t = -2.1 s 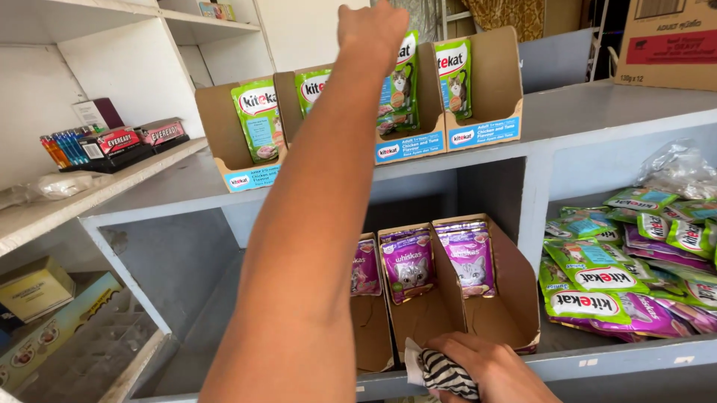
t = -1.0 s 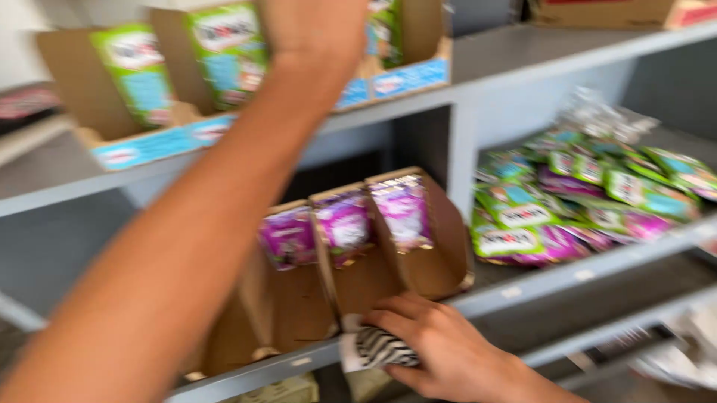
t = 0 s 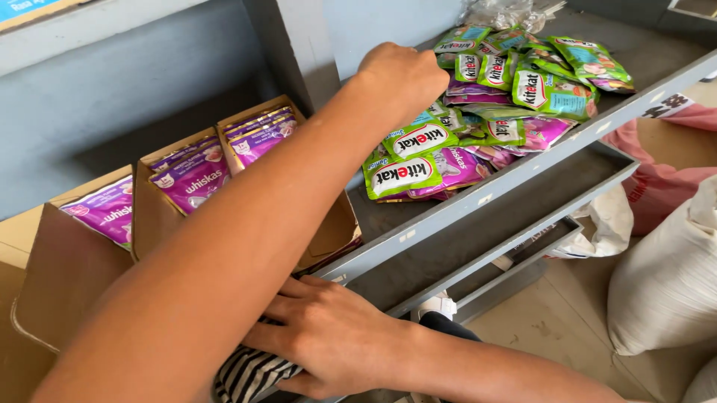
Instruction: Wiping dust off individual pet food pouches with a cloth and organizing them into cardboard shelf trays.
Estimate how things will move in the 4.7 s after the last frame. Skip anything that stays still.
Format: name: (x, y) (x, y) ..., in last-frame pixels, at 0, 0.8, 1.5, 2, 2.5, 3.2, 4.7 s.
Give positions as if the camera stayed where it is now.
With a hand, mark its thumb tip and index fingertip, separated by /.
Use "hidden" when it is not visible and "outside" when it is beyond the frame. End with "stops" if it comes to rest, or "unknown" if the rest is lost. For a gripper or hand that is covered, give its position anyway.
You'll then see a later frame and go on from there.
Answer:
black-and-white striped cloth: (253, 374) (286, 361) (328, 319) (180, 365) (156, 379) (149, 384) (161, 348)
green Kitekat Junior pouch: (418, 134) (412, 146) hidden outside outside outside outside
left hand: (402, 95)/(409, 101) (401, 133)/(428, 125) (185, 259)/(207, 195) (81, 329)/(132, 286) (89, 348)/(146, 314) (88, 354)/(156, 318) (68, 357)/(157, 302)
right hand: (293, 381)/(240, 333) (297, 367)/(275, 335) (306, 314)/(289, 271) (166, 334)/(167, 318) outside/(130, 389) outside/(112, 388) (196, 386)/(132, 337)

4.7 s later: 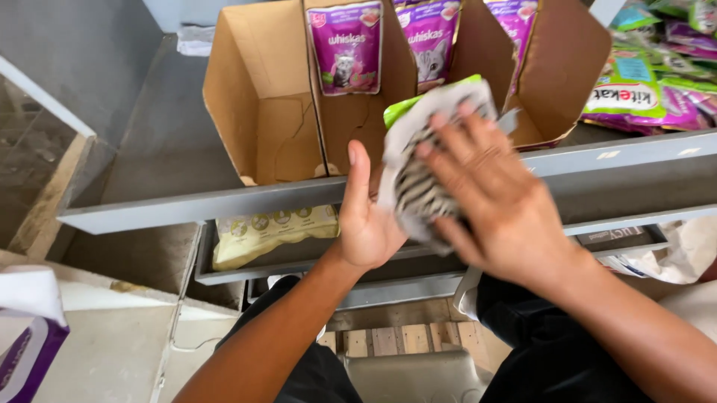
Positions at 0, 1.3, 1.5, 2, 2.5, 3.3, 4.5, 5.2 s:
black-and-white striped cloth: (431, 168) (427, 164) (430, 161) (415, 195) (441, 152) (411, 196) (430, 159) (415, 175)
green Kitekat Junior pouch: (406, 110) hidden hidden (434, 111) (397, 159) (427, 110) (393, 124) (396, 113)
left hand: (350, 148)/(438, 128) (366, 153)/(434, 130) (359, 151)/(436, 129) (358, 151)/(429, 144) (346, 147)/(442, 124) (346, 144)/(428, 135) (355, 144)/(443, 131) (347, 147)/(428, 133)
right hand: (434, 214)/(426, 145) (422, 207)/(422, 133) (432, 198)/(427, 129) (419, 244)/(389, 184) (440, 194)/(437, 123) (422, 242)/(396, 181) (433, 195)/(427, 125) (424, 218)/(408, 151)

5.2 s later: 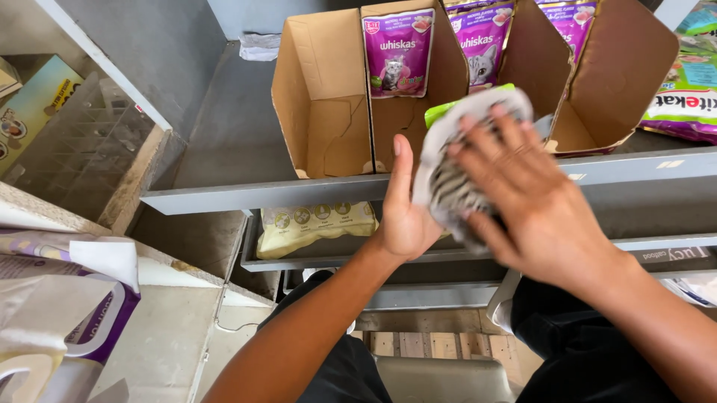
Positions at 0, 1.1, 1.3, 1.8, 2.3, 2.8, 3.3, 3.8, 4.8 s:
black-and-white striped cloth: (462, 170) (449, 198) (458, 185) (449, 195) (466, 171) (451, 200) (467, 170) (456, 185) (459, 178)
green Kitekat Junior pouch: (446, 110) (453, 116) (459, 110) (455, 113) (450, 114) (462, 120) (451, 109) (462, 112) (450, 116)
left hand: (395, 141)/(476, 130) (373, 134)/(457, 129) (385, 140)/(460, 135) (381, 134)/(466, 134) (388, 138)/(472, 127) (390, 139)/(467, 137) (386, 137)/(467, 131) (387, 135)/(468, 130) (377, 136)/(456, 132)
right hand: (468, 213)/(456, 146) (460, 240)/(438, 175) (465, 223)/(457, 155) (462, 235)/(439, 173) (473, 215)/(466, 146) (463, 244)/(437, 184) (466, 211)/(463, 142) (468, 228)/(447, 166) (466, 221)/(451, 156)

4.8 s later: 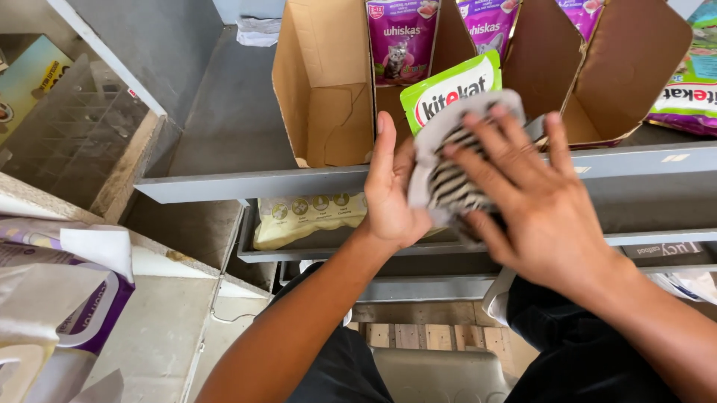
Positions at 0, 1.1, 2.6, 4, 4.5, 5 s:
black-and-white striped cloth: (462, 168) (452, 189) (458, 176) (454, 171) (466, 164) (448, 195)
green Kitekat Junior pouch: (454, 103) (441, 103) (414, 101) (411, 101) (419, 103) (439, 107)
left hand: (378, 124)/(460, 120) (408, 124)/(440, 114) (371, 104)/(430, 75) (372, 107)/(423, 83) (380, 110)/(433, 83) (396, 111)/(458, 87)
right hand: (468, 213)/(454, 145) (464, 239)/(434, 182) (474, 215)/(453, 154) (480, 206)/(453, 145) (474, 212)/(459, 147) (456, 240)/(433, 183)

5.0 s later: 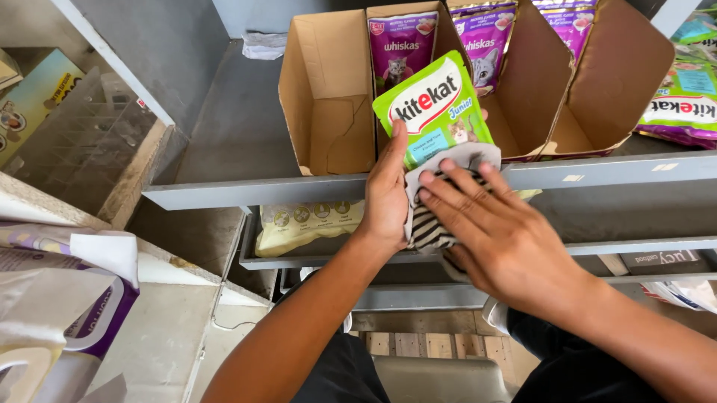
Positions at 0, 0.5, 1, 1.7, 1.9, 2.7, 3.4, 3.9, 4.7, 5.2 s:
black-and-white striped cloth: (446, 204) (500, 169) (446, 206) (448, 206) (450, 194) (481, 158) (482, 187) (565, 170) (474, 167) (478, 175)
green Kitekat Junior pouch: (437, 120) (432, 125) (456, 115) (426, 112) (417, 113) (443, 135) (465, 118) (506, 132) (452, 112) (481, 103)
left hand: (396, 123)/(455, 101) (397, 125)/(444, 101) (381, 136)/(479, 117) (384, 122)/(434, 100) (374, 122)/(435, 94) (394, 136)/(481, 113) (399, 152)/(488, 117) (457, 150)/(461, 106) (392, 140)/(475, 124) (406, 141)/(485, 131)
right hand: (453, 248)/(431, 193) (512, 209)/(503, 144) (460, 250)/(429, 192) (471, 243)/(437, 188) (469, 239)/(443, 175) (481, 187)/(481, 116) (464, 214)/(497, 118) (551, 172)/(550, 158) (463, 209)/(464, 139) (473, 210)/(470, 140)

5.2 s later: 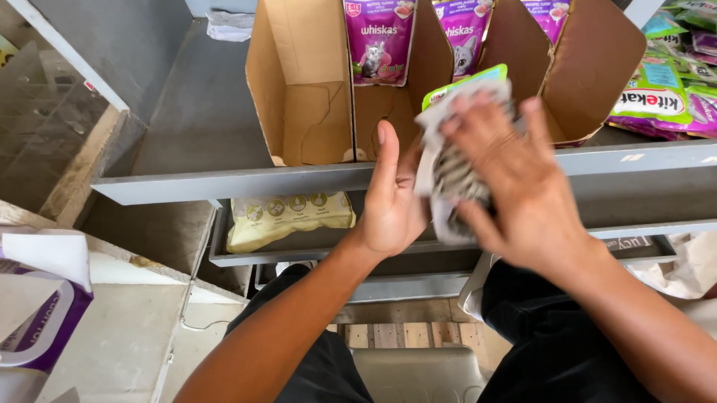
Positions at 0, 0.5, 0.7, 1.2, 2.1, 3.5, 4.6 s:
black-and-white striped cloth: (459, 166) (447, 185) (473, 147) (449, 182) (445, 178) (444, 179) (436, 185)
green Kitekat Junior pouch: (462, 90) (474, 95) (433, 124) (448, 94) (460, 88) (437, 95) (426, 97)
left hand: (384, 130)/(466, 119) (393, 133)/(469, 124) (389, 130)/(477, 115) (360, 126)/(451, 116) (377, 132)/(457, 122) (383, 124)/(441, 100) (374, 119)/(435, 98)
right hand: (453, 203)/(450, 128) (447, 210)/(444, 131) (455, 188)/(465, 109) (450, 217)/(436, 146) (450, 224)/(435, 144) (454, 222)/(435, 151) (448, 227)/(427, 159)

